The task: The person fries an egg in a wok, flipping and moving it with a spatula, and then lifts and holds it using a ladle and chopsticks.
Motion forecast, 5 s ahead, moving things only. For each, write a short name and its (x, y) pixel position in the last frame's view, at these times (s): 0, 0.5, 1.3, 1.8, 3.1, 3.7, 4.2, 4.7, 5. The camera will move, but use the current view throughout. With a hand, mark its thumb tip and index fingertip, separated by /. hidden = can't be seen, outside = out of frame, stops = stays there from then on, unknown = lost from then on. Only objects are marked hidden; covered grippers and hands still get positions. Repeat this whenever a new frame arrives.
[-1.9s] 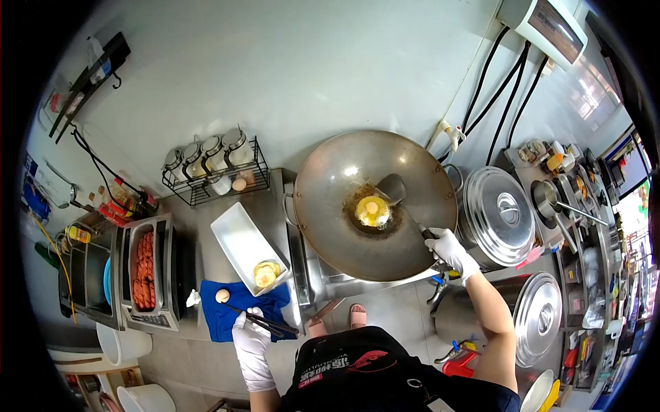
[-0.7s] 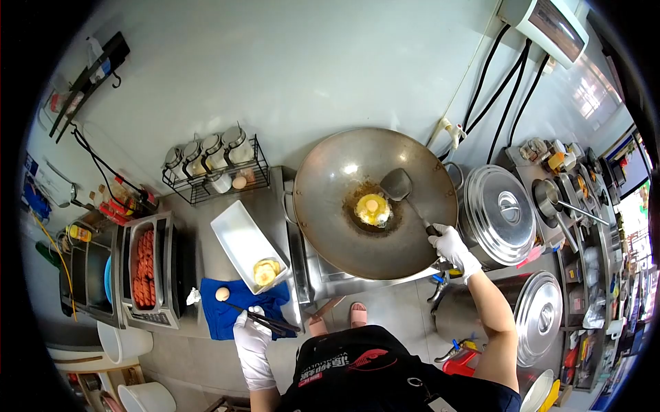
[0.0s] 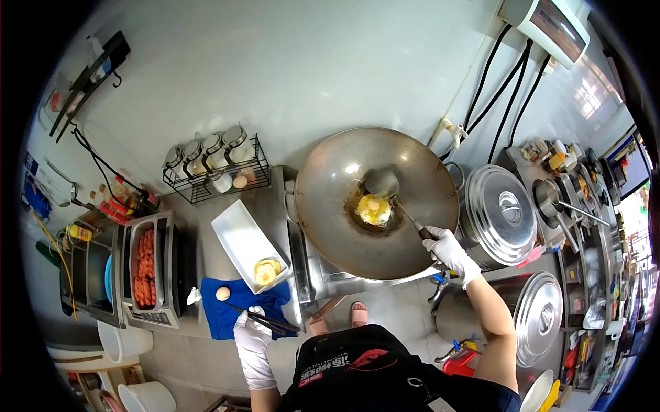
right hand: (425, 243)/(423, 231) (428, 239)/(433, 222) (428, 238)/(425, 230) (426, 241)/(429, 223) (423, 242)/(425, 225) (425, 240)/(423, 233) (428, 242)/(426, 233) (429, 240)/(433, 222) (431, 239)/(433, 226)

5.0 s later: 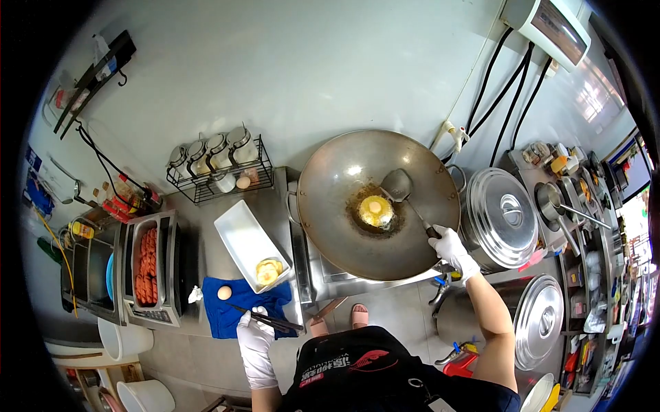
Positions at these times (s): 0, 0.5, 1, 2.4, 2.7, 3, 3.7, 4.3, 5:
black chopsticks: (267, 318) (268, 320) (270, 317) (270, 320) (270, 318) (270, 319) (275, 316) (289, 314) (287, 314)
left hand: (248, 310)/(252, 310) (249, 312)/(252, 311) (251, 309)/(255, 308) (250, 311)/(253, 311) (251, 310)/(254, 311) (250, 312)/(255, 312) (255, 307)/(259, 306) (272, 308)/(277, 306) (269, 306)/(274, 306)
right hand: (432, 241)/(434, 228) (432, 240)/(427, 232) (431, 249)/(433, 228) (433, 240)/(434, 239) (424, 232)/(421, 231) (427, 239)/(425, 235) (439, 248)/(442, 226) (453, 243)/(454, 221) (462, 244)/(463, 229)

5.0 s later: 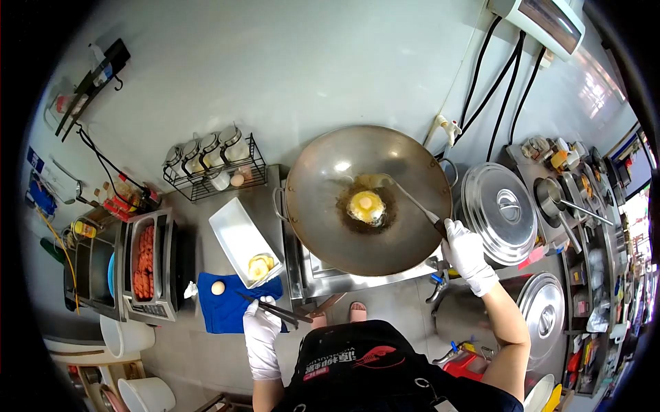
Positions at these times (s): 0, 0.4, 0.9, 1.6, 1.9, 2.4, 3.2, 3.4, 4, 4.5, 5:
metal wok spatula with dark handle: (409, 199) (415, 197) (415, 216) (409, 231) (408, 233) (401, 231) (390, 224) (393, 223) (403, 222) (415, 214) (418, 197)
black chopsticks: (273, 308) (258, 304) (254, 302) (252, 305) (253, 302) stops
left hand: (256, 300)/(261, 300) (240, 294)/(245, 293) (239, 289)/(243, 290) (233, 293)/(236, 293) (234, 289)/(239, 289) (234, 291)/(239, 291) (236, 291)/(240, 291) stops
right hand: (450, 238)/(450, 223) (452, 238)/(458, 232) (448, 234)/(451, 232) (441, 233)/(450, 229) (440, 231)/(448, 227) (432, 228)/(446, 227) (419, 223)/(430, 221) (422, 220)/(436, 220) (433, 216)/(441, 214) (445, 212)/(448, 205) (453, 193)/(449, 186)

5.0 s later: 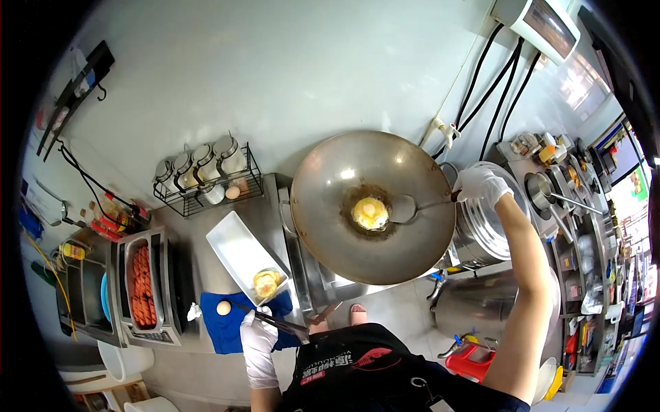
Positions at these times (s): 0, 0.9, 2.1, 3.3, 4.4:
metal wok spatula with dark handle: (428, 205) (408, 176) (423, 227) (379, 244) (380, 207)
black chopsticks: (271, 320) (283, 326) (277, 322) (268, 326) (271, 325)
left hand: (251, 310)/(258, 309) (262, 319)/(267, 318) (257, 311)/(262, 310) (248, 315)/(253, 316) (252, 315)/(258, 316)
right hand: (462, 200)/(457, 193) (443, 158)/(439, 148) (466, 218)/(462, 213) (398, 248)/(407, 245) (415, 221)/(417, 225)

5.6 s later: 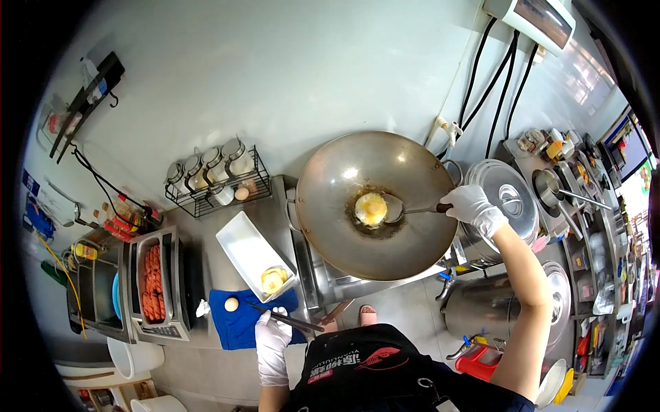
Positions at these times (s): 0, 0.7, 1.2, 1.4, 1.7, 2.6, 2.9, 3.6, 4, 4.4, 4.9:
metal wok spatula with dark handle: (416, 211) (431, 200) (433, 208) (427, 210) (405, 206) (422, 203) (413, 210) (406, 208) (421, 203) (409, 211) (410, 208)
right hand: (451, 211)/(451, 206) (472, 217)/(476, 218) (462, 231)/(465, 222) (455, 231)/(457, 221) (435, 229)/(438, 217) (452, 233)/(455, 217) (440, 236)/(444, 224) (437, 237)/(440, 221) (447, 232)/(452, 217) (436, 235)/(441, 223) (439, 234)/(443, 220)

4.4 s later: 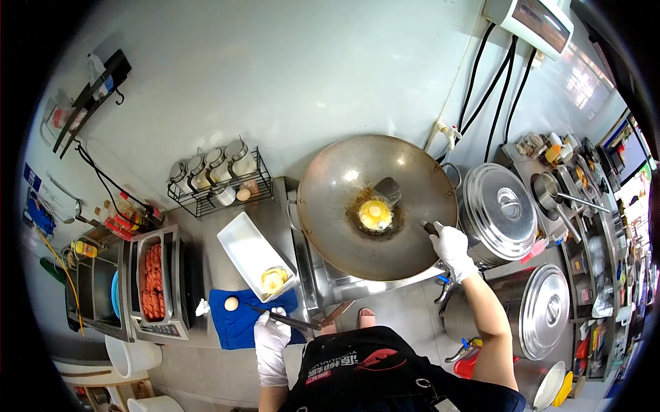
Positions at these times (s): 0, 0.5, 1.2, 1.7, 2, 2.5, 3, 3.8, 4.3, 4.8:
right hand: (435, 236)/(439, 224) (438, 235)/(442, 221) (445, 234)/(449, 219) (432, 236)/(437, 225) (438, 234)/(443, 221) (443, 234)/(446, 219) (433, 235)/(438, 223) (440, 240)/(442, 223) (452, 234)/(448, 220) (456, 230)/(454, 220)

